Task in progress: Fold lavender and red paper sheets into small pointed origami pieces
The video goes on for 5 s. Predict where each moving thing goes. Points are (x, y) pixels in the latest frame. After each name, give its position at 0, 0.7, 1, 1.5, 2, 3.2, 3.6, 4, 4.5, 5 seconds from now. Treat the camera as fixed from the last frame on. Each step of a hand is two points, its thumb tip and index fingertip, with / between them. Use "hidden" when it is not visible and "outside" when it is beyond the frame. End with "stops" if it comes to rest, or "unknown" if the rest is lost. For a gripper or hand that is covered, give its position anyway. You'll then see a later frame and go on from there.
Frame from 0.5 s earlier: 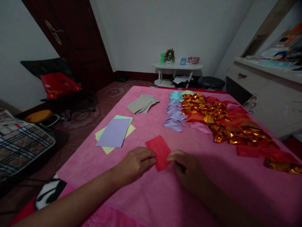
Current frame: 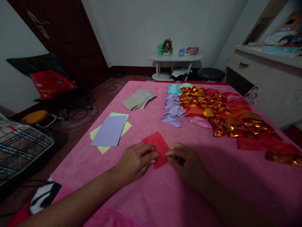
left hand: (155, 162)/(161, 154) (159, 155)/(156, 155) (156, 154)/(165, 149) (147, 156)/(149, 160) (152, 155)/(155, 157) (155, 164)/(160, 157) (153, 166)/(159, 162) (156, 166)/(162, 162) (156, 163)/(162, 161) (157, 159)/(159, 159)
right hand: (171, 159)/(166, 159) (171, 158)/(166, 160) (171, 159)/(167, 160) (171, 159)/(160, 154) (173, 165)/(168, 170) (177, 164)/(167, 162) (174, 162)/(168, 164) (173, 162)/(169, 168) (170, 165)/(165, 166) (166, 162)/(166, 165)

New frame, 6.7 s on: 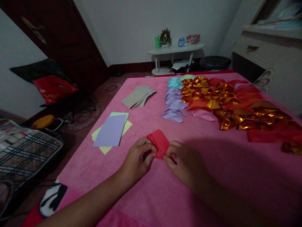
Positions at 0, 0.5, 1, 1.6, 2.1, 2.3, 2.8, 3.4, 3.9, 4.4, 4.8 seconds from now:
red paper sheet: (159, 143) (159, 143) (167, 148) (166, 146) (166, 146) (165, 146) (166, 147) (158, 154) (159, 155) stops
left hand: (154, 153)/(158, 155) (158, 158)/(161, 159) (161, 164)/(163, 161) (158, 167)/(164, 163) (158, 168)/(163, 165) (157, 166)/(165, 162) (161, 157)/(161, 158) (157, 178)/(159, 169) (154, 174)/(158, 176) (154, 176)/(158, 176) (155, 170)/(158, 172)
right hand: (170, 157)/(171, 160) (170, 144)/(169, 136) (181, 156)/(180, 141) (170, 159)/(171, 163) (170, 157)/(172, 160) (171, 161)/(171, 162) (179, 167)/(171, 165) (178, 168)/(169, 168) (178, 182)/(169, 181) (176, 193)/(161, 180) (176, 194)/(162, 180)

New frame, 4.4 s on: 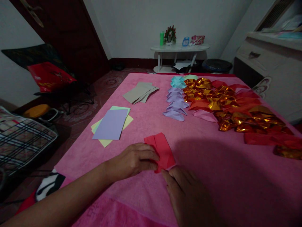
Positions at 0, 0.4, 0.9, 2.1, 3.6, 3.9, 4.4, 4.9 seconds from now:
red paper sheet: (161, 151) (162, 151) (163, 151) (163, 150) (163, 150) (163, 150) (165, 141) (164, 142)
left hand: (155, 170)/(158, 170) (156, 164)/(158, 167) (159, 163)/(156, 164) (160, 160)/(152, 163) (165, 161)/(160, 161) (165, 163)/(160, 161) (167, 155)/(164, 155) (164, 170)/(167, 158)
right hand: (174, 187)/(161, 174) (175, 188)/(162, 174) (172, 183)/(163, 172) (174, 184)/(163, 173) (173, 186)/(162, 171) (182, 173)/(169, 167) (178, 152)/(172, 155) (176, 152)/(171, 154)

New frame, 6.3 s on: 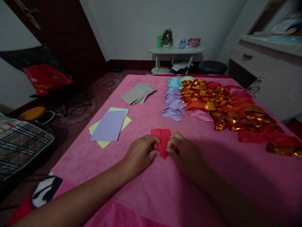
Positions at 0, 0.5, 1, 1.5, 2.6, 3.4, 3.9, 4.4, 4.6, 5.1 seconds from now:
red paper sheet: (162, 141) (163, 142) (163, 142) (164, 140) (161, 141) (164, 143) (171, 160) (172, 167) (170, 161) (155, 148)
left hand: (159, 151)/(159, 146) (160, 150)/(157, 155) (160, 148)/(158, 151) (163, 149)/(164, 149) (154, 147)/(150, 147) (162, 144)/(156, 158) (167, 151)/(163, 145) (168, 153)/(164, 147) (162, 144)/(160, 143) (161, 130)/(165, 135)
right hand: (170, 150)/(171, 151) (170, 148)/(171, 151) (171, 148)/(171, 151) (170, 149)/(170, 151) (166, 162)/(162, 158) (161, 160)/(158, 155) (176, 140)/(174, 145) (173, 145)/(176, 156) (177, 139)/(181, 151) (171, 152)/(161, 152)

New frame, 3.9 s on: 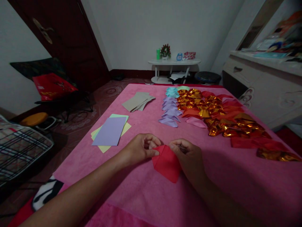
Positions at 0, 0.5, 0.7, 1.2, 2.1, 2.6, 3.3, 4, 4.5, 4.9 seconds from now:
red paper sheet: (167, 163) (168, 170) (166, 164) (153, 152) (157, 150) stops
left hand: (163, 154)/(160, 149) (164, 156)/(160, 151) (159, 148)/(157, 147) (158, 135)/(162, 140) (150, 168)/(159, 164) (150, 169)/(157, 166) (151, 168)/(161, 163) (153, 167)/(161, 162) (146, 164)/(160, 161) (150, 154)/(156, 153)
right hand: (172, 145)/(170, 149) (169, 149)/(171, 159) (172, 143)/(176, 155) (167, 155)/(158, 155) (165, 162)/(165, 167) (165, 158)/(166, 162) (165, 156)/(166, 161) (165, 155)/(165, 159) (164, 165)/(159, 163) (163, 163)/(159, 164)

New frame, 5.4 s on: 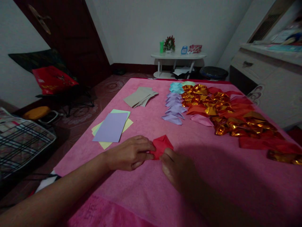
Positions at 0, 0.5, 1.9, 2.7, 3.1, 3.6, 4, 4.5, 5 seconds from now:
red paper sheet: (161, 147) (157, 149) (153, 154) (154, 140) (157, 129) stops
left hand: (150, 158)/(156, 159) (151, 165)/(154, 165) (153, 169)/(156, 168) (158, 154)/(159, 152) (159, 141)/(161, 140) (159, 138)/(159, 140) (158, 135)/(158, 137) stops
right hand: (168, 159)/(164, 164) (166, 160)/(162, 165) (163, 162)/(159, 161) (162, 140)/(161, 138) (164, 130)/(165, 128) (167, 136)/(164, 138) stops

